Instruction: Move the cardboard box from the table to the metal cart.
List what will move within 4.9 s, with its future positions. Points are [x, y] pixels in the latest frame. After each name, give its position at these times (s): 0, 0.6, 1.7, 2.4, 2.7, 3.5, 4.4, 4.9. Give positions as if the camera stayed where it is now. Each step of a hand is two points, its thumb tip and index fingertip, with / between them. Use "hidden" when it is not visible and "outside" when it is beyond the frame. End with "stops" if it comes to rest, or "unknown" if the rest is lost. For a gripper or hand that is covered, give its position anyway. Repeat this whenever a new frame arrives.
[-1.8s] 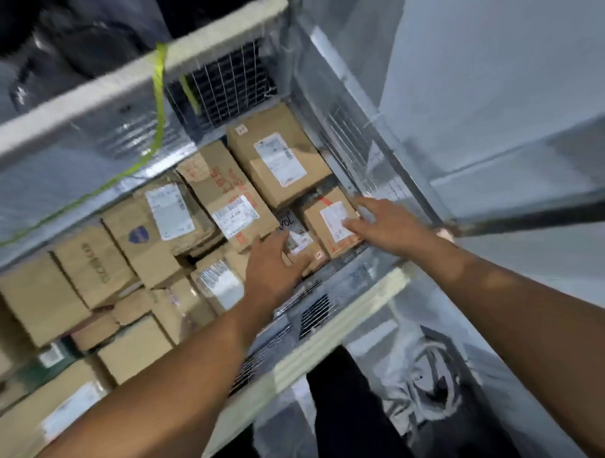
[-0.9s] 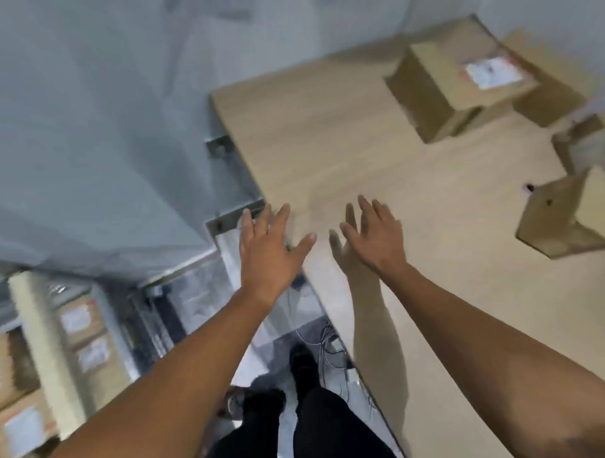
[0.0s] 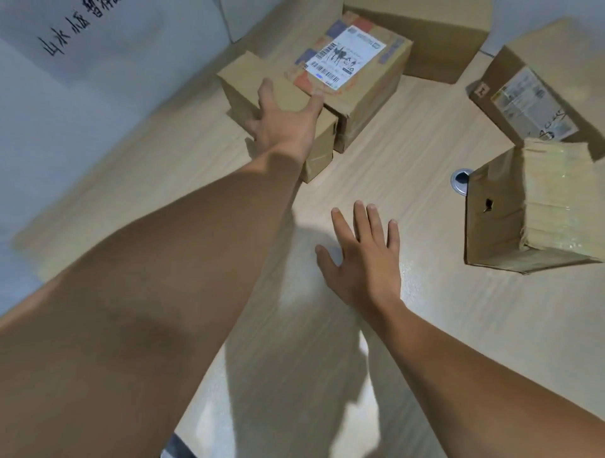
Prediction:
taped brown box with small red-and-white label: [276, 111] [154, 305] outside outside outside outside stops
left hand: [322, 86]/[268, 78] [142, 360]/[84, 306] outside outside outside outside outside [291, 252]/[254, 206]
right hand: [324, 245]/[341, 210] [294, 264]/[311, 235] outside outside outside outside [174, 439]/[201, 357] [331, 224]/[351, 192]

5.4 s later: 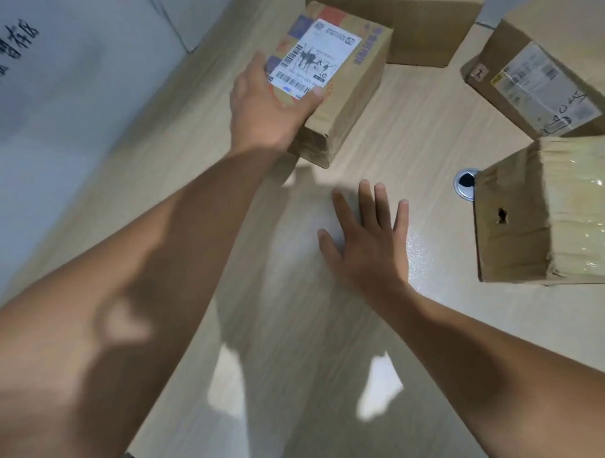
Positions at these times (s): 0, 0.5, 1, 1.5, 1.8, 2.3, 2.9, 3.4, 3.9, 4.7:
box with red and purple patches and shipping label: [326, 77] [307, 126] [147, 389] outside outside outside outside outside outside outside
left hand: [322, 90]/[267, 62] [302, 149]/[251, 113] outside/[62, 448] outside outside outside outside outside outside outside
right hand: [327, 230]/[344, 192] [328, 226]/[342, 196] [99, 418]/[158, 334] outside outside outside outside outside outside outside

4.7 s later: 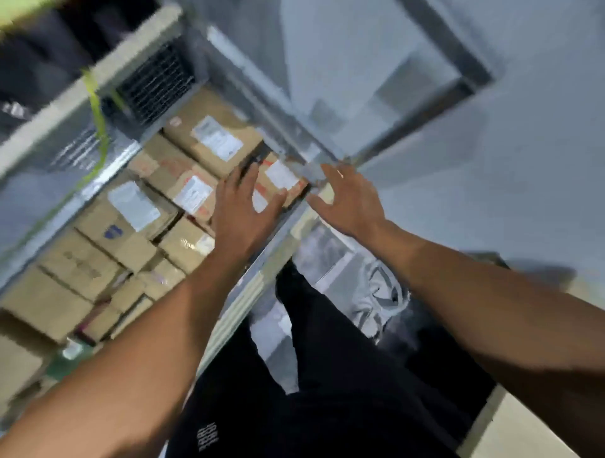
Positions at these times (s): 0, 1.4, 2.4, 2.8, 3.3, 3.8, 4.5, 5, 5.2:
worn cardboard box with a small hole: outside outside outside outside [385, 356] [156, 303] [169, 285] [170, 290] [172, 289]
left hand: [285, 188]/[255, 163] outside outside outside outside/[353, 326] [95, 319]/[89, 318] [145, 285]/[136, 290] [147, 301]/[137, 307] [153, 307]/[154, 317]
right hand: [310, 194]/[326, 164] outside outside outside outside/[519, 386] [172, 257]/[195, 219] [195, 238]/[185, 221] [174, 255]/[167, 237] [173, 262]/[165, 244]

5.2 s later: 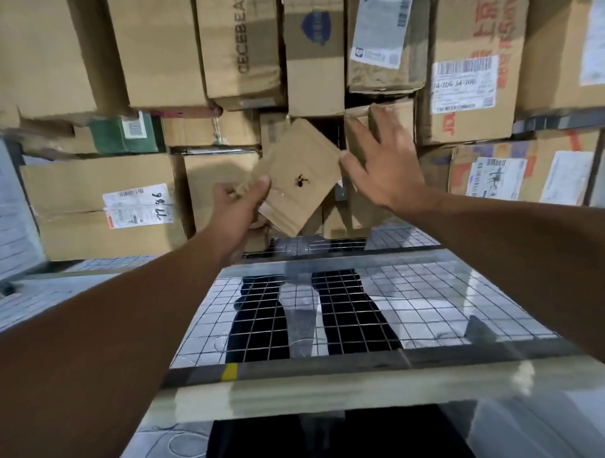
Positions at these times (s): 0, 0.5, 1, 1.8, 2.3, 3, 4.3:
worn cardboard box with a small hole: [295, 178] [318, 200] stops
left hand: [268, 182]/[250, 189] [313, 184]/[285, 173] [395, 182]/[358, 134] unknown
right hand: [345, 150]/[354, 115] [342, 145]/[356, 111] [482, 138]/[496, 110] outside outside outside outside

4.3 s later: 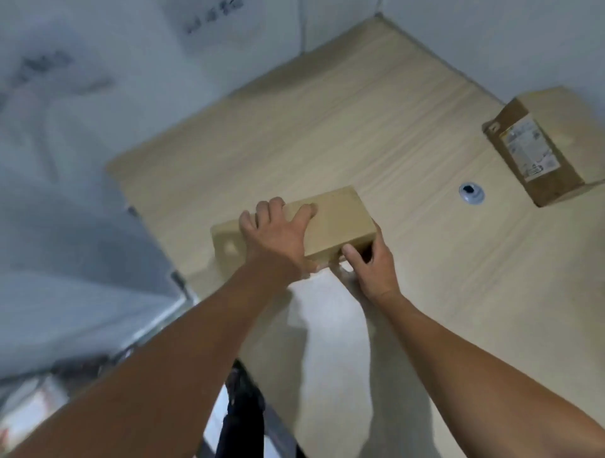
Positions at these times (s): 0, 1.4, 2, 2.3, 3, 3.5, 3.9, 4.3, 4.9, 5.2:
long plain cardboard box: [295, 231] outside outside outside outside outside stops
left hand: [324, 263]/[311, 204] outside outside outside outside outside outside [359, 319]/[309, 256] [542, 247]/[527, 188] [573, 161]/[563, 118]
right hand: [340, 247]/[354, 216] outside outside outside outside outside outside/[6, 445] [406, 264]/[423, 219] [524, 237]/[544, 232] [508, 236]/[538, 230]

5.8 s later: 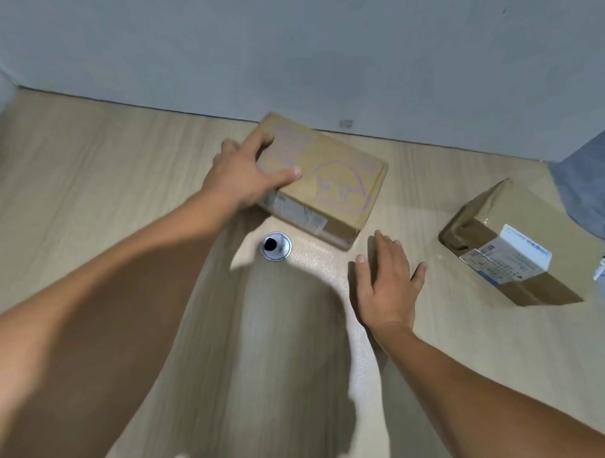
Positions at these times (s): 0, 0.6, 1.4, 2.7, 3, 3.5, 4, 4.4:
cardboard box with faint purple print and side label: [320, 179] [314, 231] hidden outside outside outside outside outside
left hand: [302, 170]/[271, 137] [299, 275]/[243, 228] unknown

